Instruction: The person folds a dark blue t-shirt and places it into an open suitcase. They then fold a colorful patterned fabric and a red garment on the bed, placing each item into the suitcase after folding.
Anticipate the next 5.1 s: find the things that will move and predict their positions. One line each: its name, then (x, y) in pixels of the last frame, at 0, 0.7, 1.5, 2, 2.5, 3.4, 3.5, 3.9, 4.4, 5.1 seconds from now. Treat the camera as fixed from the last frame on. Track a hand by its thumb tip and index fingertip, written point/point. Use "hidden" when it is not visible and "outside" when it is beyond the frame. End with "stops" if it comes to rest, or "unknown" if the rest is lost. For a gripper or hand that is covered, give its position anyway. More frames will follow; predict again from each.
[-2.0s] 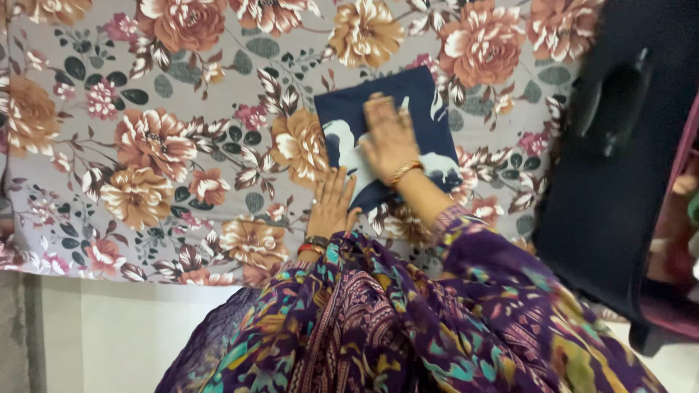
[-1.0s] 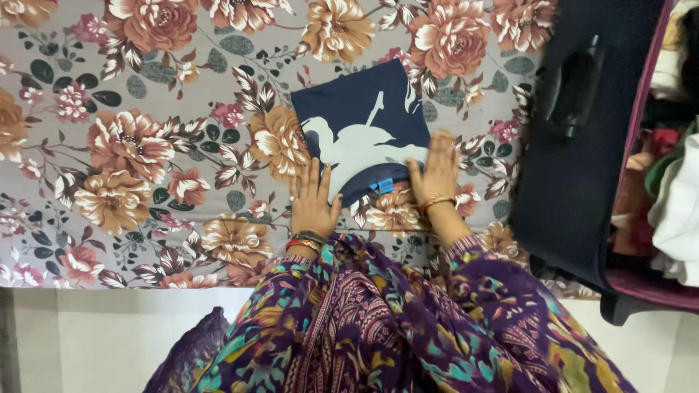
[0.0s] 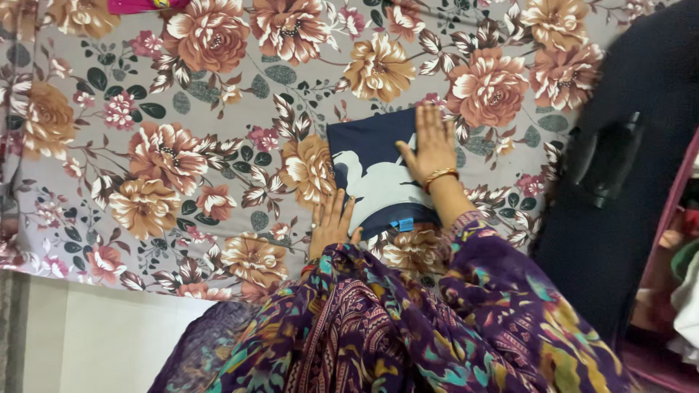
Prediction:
dark blue t-shirt with white print: (384, 172) (388, 172) (387, 171) (386, 169) (393, 170) (605, 255) (662, 285) outside outside outside
left hand: (360, 230)/(349, 198) (361, 228)/(351, 195) (360, 230)/(349, 196) (360, 218)/(338, 185) (369, 194)/(346, 189) (541, 182)/(547, 193) (614, 202)/(617, 208) outside outside outside
right hand: (399, 144)/(423, 107) (360, 132)/(375, 92) (431, 136)/(460, 114) (431, 187)/(450, 176) (435, 187)/(435, 177) (649, 297)/(643, 271) outside/(694, 294) outside outside outside

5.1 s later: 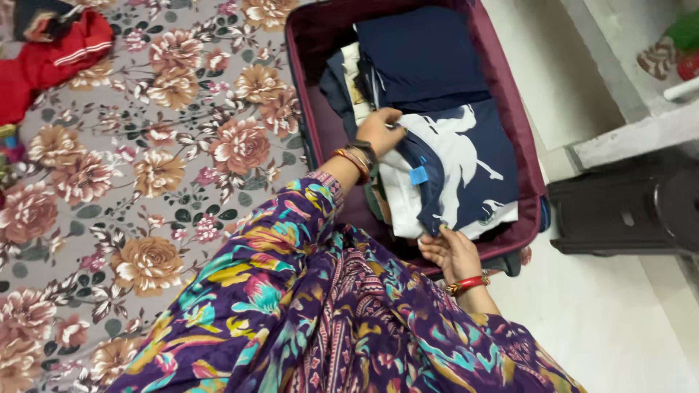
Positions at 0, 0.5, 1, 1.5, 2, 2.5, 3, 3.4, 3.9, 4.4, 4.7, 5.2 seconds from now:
dark blue t-shirt with white print: (457, 166) (260, 309) stops
yellow and pink patterned fabric: (9, 147) (9, 147) (9, 147) (9, 147) (25, 148) (150, 194) (170, 179) (173, 179) (180, 191) (165, 158) (152, 175) (202, 213)
red garment with white stripes: (46, 66) (46, 66) (46, 66) (46, 66) (46, 66) (49, 79) (54, 72) (24, 57) (63, 92) outside outside outside
left hand: (404, 129)/(399, 113) (273, 204)/(278, 194) (183, 232)/(188, 229) (77, 217)/(71, 211) (34, 189)/(37, 183) (152, 240)/(157, 238) (93, 152)/(75, 143) (84, 117)/(62, 113) (176, 195)/(186, 182) outside (128, 213)/(99, 183) (136, 246)/(129, 227)
right hand: (448, 228)/(439, 234) (297, 262)/(294, 265) (205, 244)/(213, 230) (155, 242)/(143, 211) (147, 238)/(139, 207) (169, 225)/(169, 211) (200, 227)/(199, 192) (198, 215)/(199, 187) (203, 205)/(202, 186) (242, 204)/(246, 190) (206, 219)/(207, 194) (217, 237)/(211, 226)

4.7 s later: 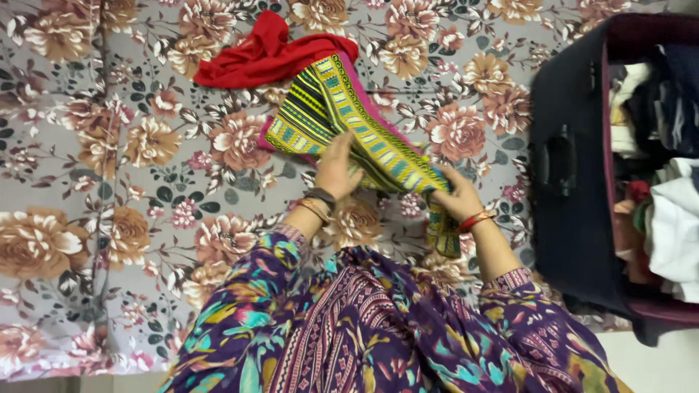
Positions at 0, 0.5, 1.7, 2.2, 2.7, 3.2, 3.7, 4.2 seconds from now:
yellow and pink patterned fabric: (349, 129) (441, 210) (496, 153) (431, 209) (444, 198) (472, 195) (460, 211) (459, 236)
left hand: (360, 168)/(350, 131) (411, 210)/(418, 190) unknown
right hand: (435, 193)/(437, 167) (508, 225)/(511, 213) (663, 154)/(661, 135) (528, 253)/(520, 247) (477, 235)/(486, 202) (434, 185)/(430, 174) (451, 208)/(479, 162) (451, 206)/(442, 194)

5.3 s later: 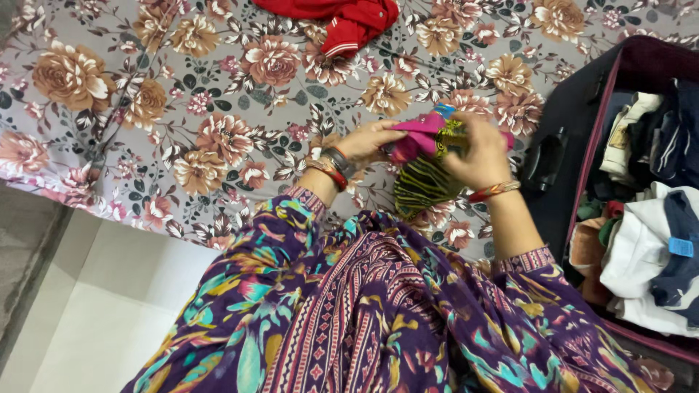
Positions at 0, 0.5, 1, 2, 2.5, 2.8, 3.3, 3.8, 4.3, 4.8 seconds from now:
yellow and pink patterned fabric: (435, 158) (430, 160) (428, 165) (451, 78) (396, 135) (388, 159) (388, 169) (384, 164) (373, 160) (376, 160)
left hand: (402, 136)/(409, 134) (411, 123)/(420, 127) (426, 145)/(429, 135) (274, 14)/(269, 10) (293, 194)/(302, 183) (293, 213)/(298, 204) (279, 205)/(282, 198) (260, 177)/(255, 172) (271, 185)/(267, 177) (260, 174)/(254, 175)
right hand: (452, 149)/(456, 119) (437, 119)/(434, 115) (445, 118)/(439, 106) (648, 86)/(639, 83) (499, 225)/(494, 220) (491, 252)/(485, 249) (492, 258)/(487, 254) (493, 229)/(495, 225) (481, 218)/(484, 215) (482, 223)/(483, 221)

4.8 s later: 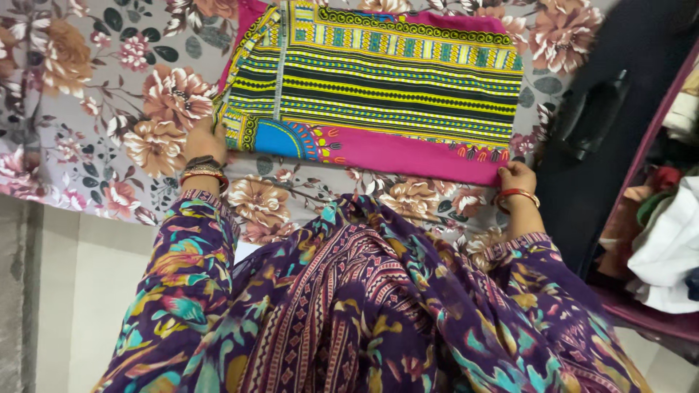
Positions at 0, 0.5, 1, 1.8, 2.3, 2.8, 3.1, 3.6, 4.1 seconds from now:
yellow and pink patterned fabric: (371, 93) (371, 94) (367, 98) (364, 95) (364, 92) (357, 89) (356, 73) (360, 76) (368, 72)
left hand: (221, 125)/(215, 125) (225, 134)/(213, 126) (217, 130)/(212, 126) (335, 177)/(340, 147) (304, 163)/(295, 128) (317, 160)/(311, 127) (296, 131)/(287, 106) (311, 18)/outside (296, 8)/outside
right hand: (499, 166)/(500, 163) (497, 170)/(501, 165) (500, 172)/(504, 169) (421, 177)/(422, 153) (437, 174)/(467, 147) (404, 172)/(426, 141) (450, 146)/(477, 122) (462, 29)/outside (475, 29)/(479, 20)

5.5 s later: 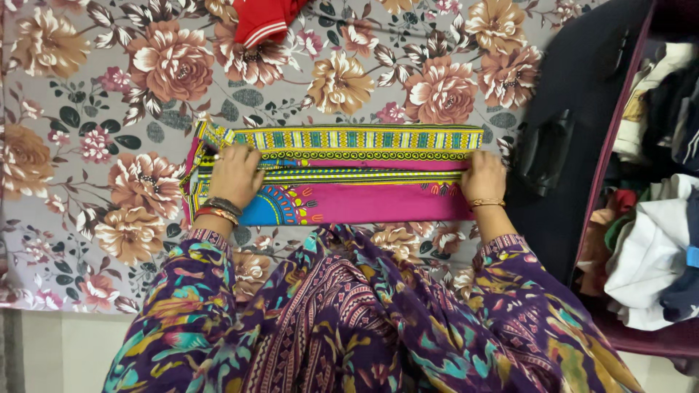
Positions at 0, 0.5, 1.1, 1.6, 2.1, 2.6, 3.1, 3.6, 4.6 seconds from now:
yellow and pink patterned fabric: (344, 175) (337, 170) (338, 171) (323, 166) (311, 160) (301, 165) (307, 163) (315, 162) (306, 163)
left hand: (261, 174)/(258, 160) (275, 190)/(270, 186) (267, 177)/(262, 170) (238, 167)/(232, 153) (173, 130)/(177, 122) (156, 151)/(162, 135) (154, 142)/(165, 120) (174, 139)/(168, 130) (163, 163)/(153, 166)
right hand: (470, 170)/(473, 161) (470, 183)/(471, 178) (471, 175)/(479, 163) (396, 191)/(395, 167) (322, 190)/(314, 158) (255, 190)/(226, 164) (226, 204)/(196, 181) (225, 209)/(197, 188) (229, 212)/(206, 180)

